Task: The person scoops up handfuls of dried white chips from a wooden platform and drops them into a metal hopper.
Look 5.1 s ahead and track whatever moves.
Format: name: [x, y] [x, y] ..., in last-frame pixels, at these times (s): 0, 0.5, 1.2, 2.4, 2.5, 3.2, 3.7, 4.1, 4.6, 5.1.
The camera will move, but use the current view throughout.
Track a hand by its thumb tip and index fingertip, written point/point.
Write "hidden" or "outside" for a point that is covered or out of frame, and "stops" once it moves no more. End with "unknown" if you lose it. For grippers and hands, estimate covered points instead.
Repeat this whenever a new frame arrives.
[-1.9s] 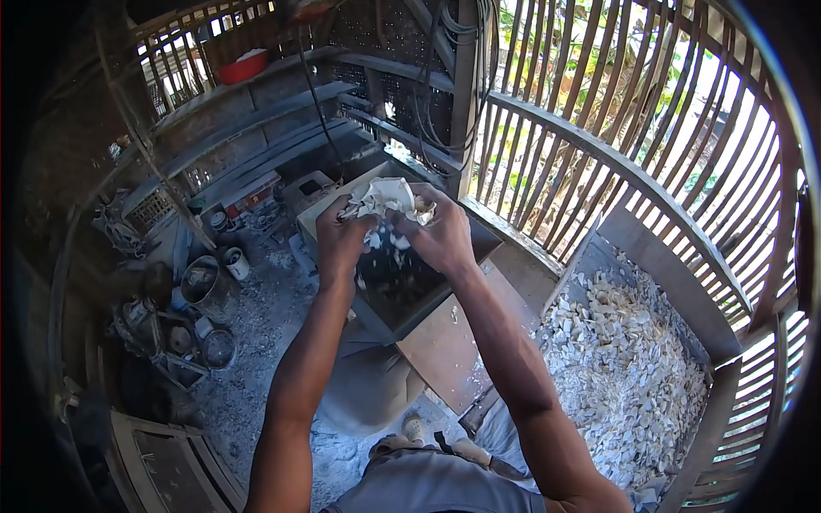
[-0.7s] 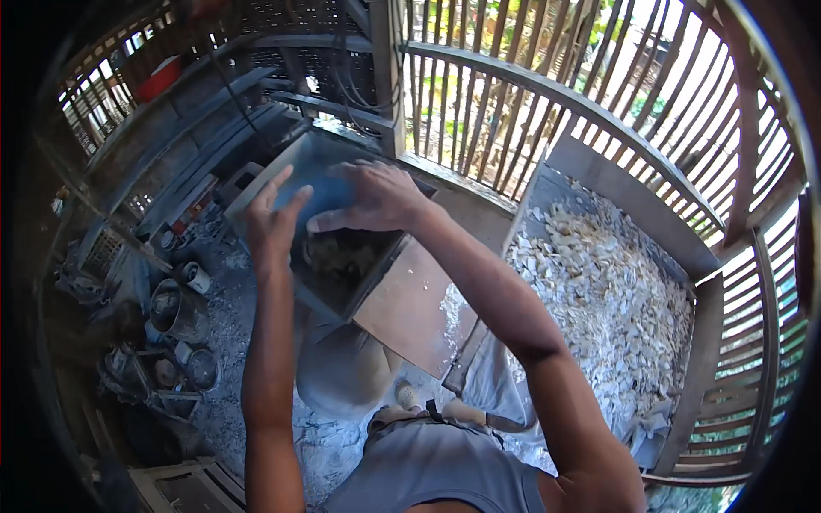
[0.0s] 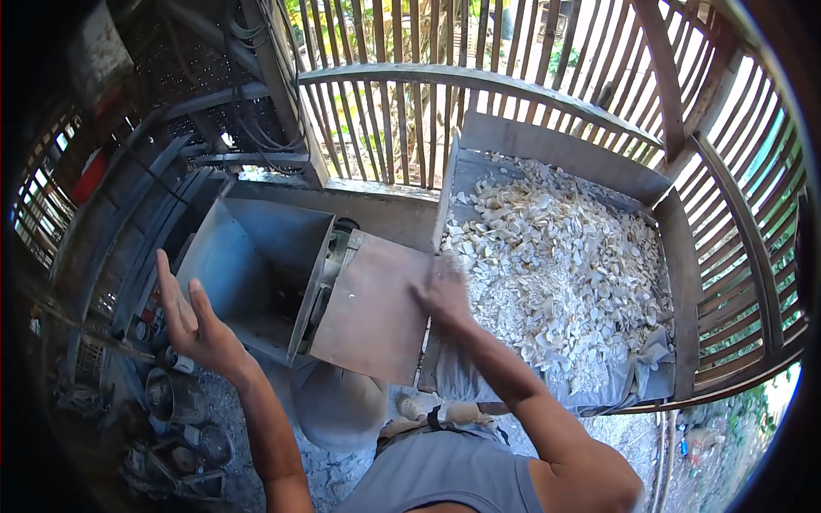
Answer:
handful of dried white chips: hidden hidden hidden [575, 267] [576, 265] [577, 256] [564, 232] [424, 164] [235, 222] [228, 241]
left hand: [189, 282]/[162, 258] [485, 351]/[483, 313] [532, 266]/[502, 241] [571, 257]/[561, 246] [574, 255]/[566, 244] [572, 256]/[563, 246] [556, 231]/[544, 216] [397, 155]/[369, 137] [207, 233]/[208, 233] [220, 249]/[208, 241]
right hand: [413, 286]/[436, 260] [526, 338]/[560, 318] [610, 295]/[640, 293] [556, 293]/[581, 261] [558, 289]/[580, 259] [568, 272]/[571, 262] [553, 249]/[557, 233] [412, 179]/[411, 150] [222, 242]/[225, 220] [241, 262]/[233, 225]

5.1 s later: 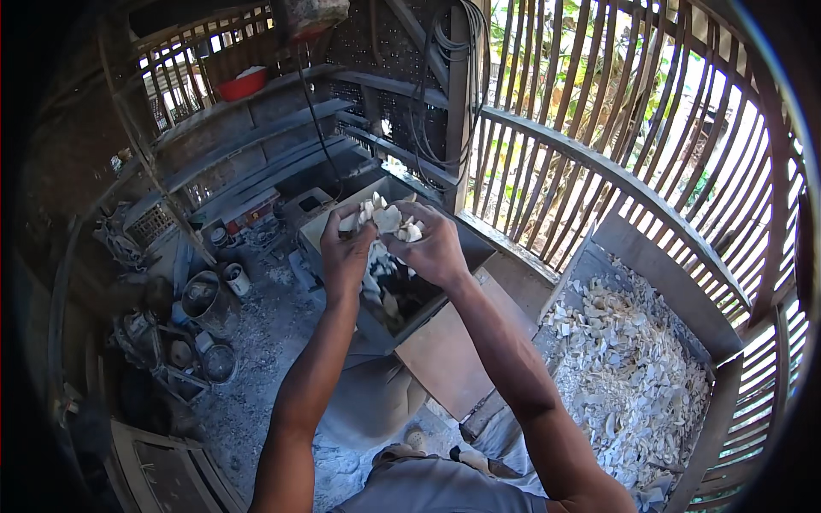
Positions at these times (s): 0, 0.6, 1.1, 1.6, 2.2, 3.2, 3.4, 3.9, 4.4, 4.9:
handful of dried white chips: [384, 219] [385, 230] [382, 231] [386, 229] [382, 240] hidden hidden hidden hidden hidden
left hand: [372, 221]/[362, 208] [369, 219]/[359, 207] [374, 240]/[365, 216] [372, 225]/[370, 224] [383, 249]/[369, 220] [373, 245]/[380, 232] [380, 247]/[391, 233] [609, 410]/[614, 395] [607, 406]/[605, 380] [632, 351]/[615, 319]
right hand: [388, 243]/[394, 209] [391, 237]/[400, 207] [390, 243]/[394, 209] [388, 230]/[403, 220] [393, 240]/[400, 225] [417, 235]/[423, 226] [521, 288]/[520, 277] [663, 358]/[675, 357] [655, 356]/[662, 351] [653, 385]/[669, 365]

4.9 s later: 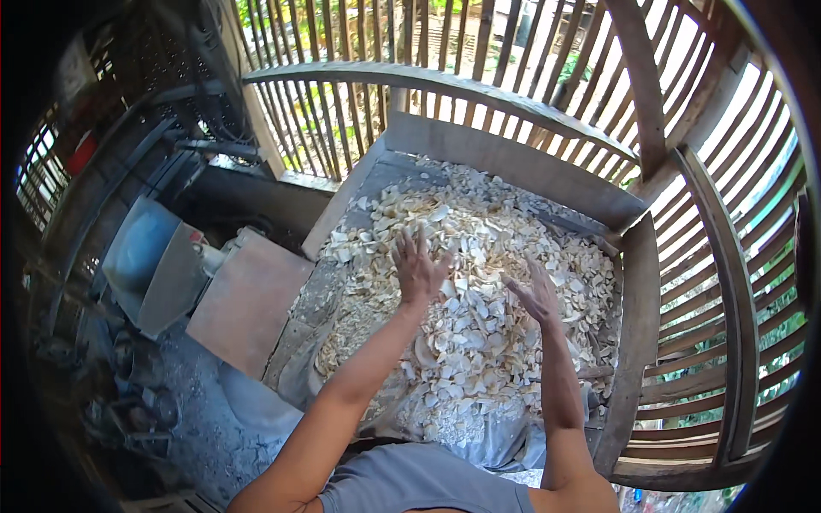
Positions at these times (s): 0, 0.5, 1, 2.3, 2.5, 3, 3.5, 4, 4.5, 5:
handful of dried white chips: hidden [457, 258] [461, 262] [387, 224] [297, 196] [146, 211] [135, 225] [132, 232] stops
left hand: [453, 252]/[417, 224] [439, 240]/[428, 226] [456, 256]/[451, 251] [376, 230]/[373, 217] [281, 194]/[283, 180] [128, 206]/[135, 206] [130, 234]/[129, 222] [134, 239]/[127, 226] stops
right hand: [502, 284]/[525, 253] [462, 295]/[494, 255] [462, 280]/[488, 261] [405, 229]/[432, 233] [298, 190]/[316, 177] [149, 204]/[160, 196] [139, 237]/[143, 217] [131, 242]/[142, 221] [142, 243]/[148, 218] [151, 237]/[146, 214]

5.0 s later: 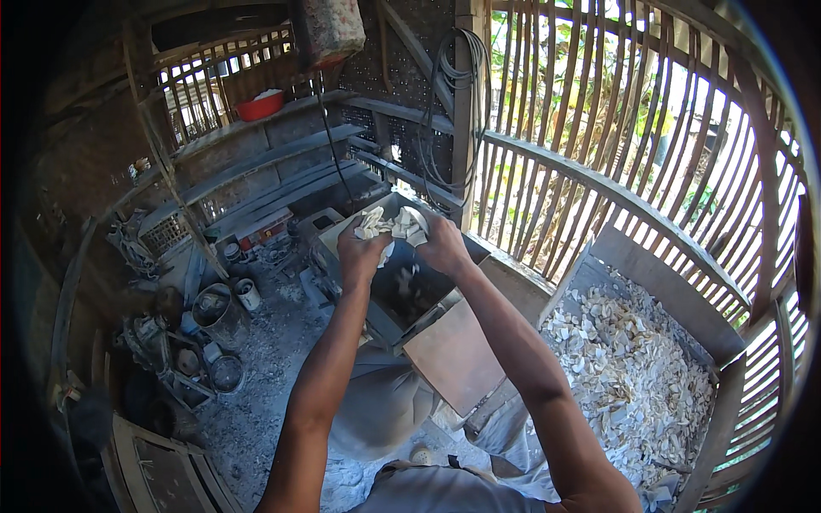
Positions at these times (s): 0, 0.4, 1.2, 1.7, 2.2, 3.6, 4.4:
handful of dried white chips: hidden hidden hidden hidden hidden [606, 422] [642, 383]
left hand: [391, 234]/[383, 217] [392, 228]/[377, 211] [397, 231]/[391, 205] [392, 234]/[395, 216] [393, 239]/[394, 219] [582, 448]/[605, 389] [643, 381]/[643, 373]
right hand: [412, 241]/[412, 216] [408, 241]/[416, 226] [410, 244]/[414, 224] [411, 243]/[418, 226] [418, 240]/[417, 223] [584, 443]/[636, 426] [637, 388]/[647, 378]

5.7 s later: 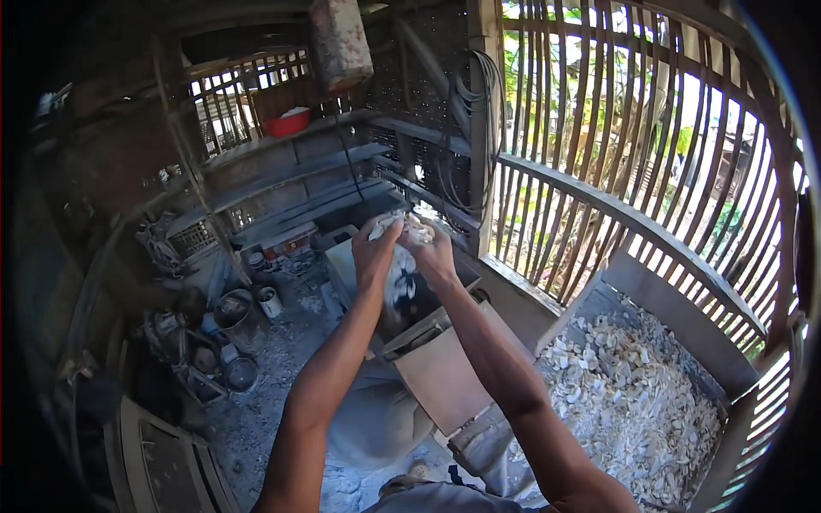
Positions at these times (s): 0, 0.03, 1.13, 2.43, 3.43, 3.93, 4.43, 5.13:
left hand: [395, 220]/[392, 218] [393, 223]/[389, 220] [388, 244]/[382, 231] [395, 251]/[381, 240] [376, 244]/[378, 237] [619, 405]/[612, 376] [636, 362]/[622, 343] [637, 386]/[633, 376]
right hand: [398, 234]/[405, 219] [396, 236]/[404, 220] [390, 249]/[401, 232] [408, 251]/[411, 241] [486, 301]/[505, 280] [665, 397]/[678, 398] [656, 373]/[665, 369] [640, 399]/[642, 390]

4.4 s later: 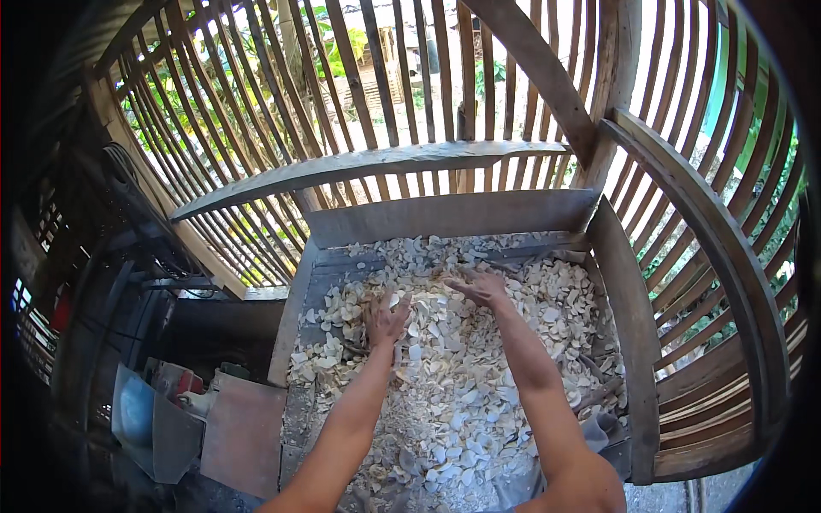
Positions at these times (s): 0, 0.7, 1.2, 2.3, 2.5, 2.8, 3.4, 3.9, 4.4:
handful of dried white chips: hidden [417, 340] [418, 347] [156, 363] [106, 376] [121, 387] [125, 399] [126, 402] [126, 406]
left hand: [407, 301]/[384, 291] [400, 346]/[395, 333] [405, 350]/[395, 335] [135, 360]/[135, 346] [93, 379]/[94, 369] [119, 396]/[117, 389] [127, 406]/[118, 397] stops
right hand: [444, 290]/[461, 271] [415, 356]/[429, 330] [421, 352]/[449, 330] [145, 361]/[153, 342] [102, 380]/[104, 366] [122, 400]/[122, 386] [131, 416]/[132, 393] stops

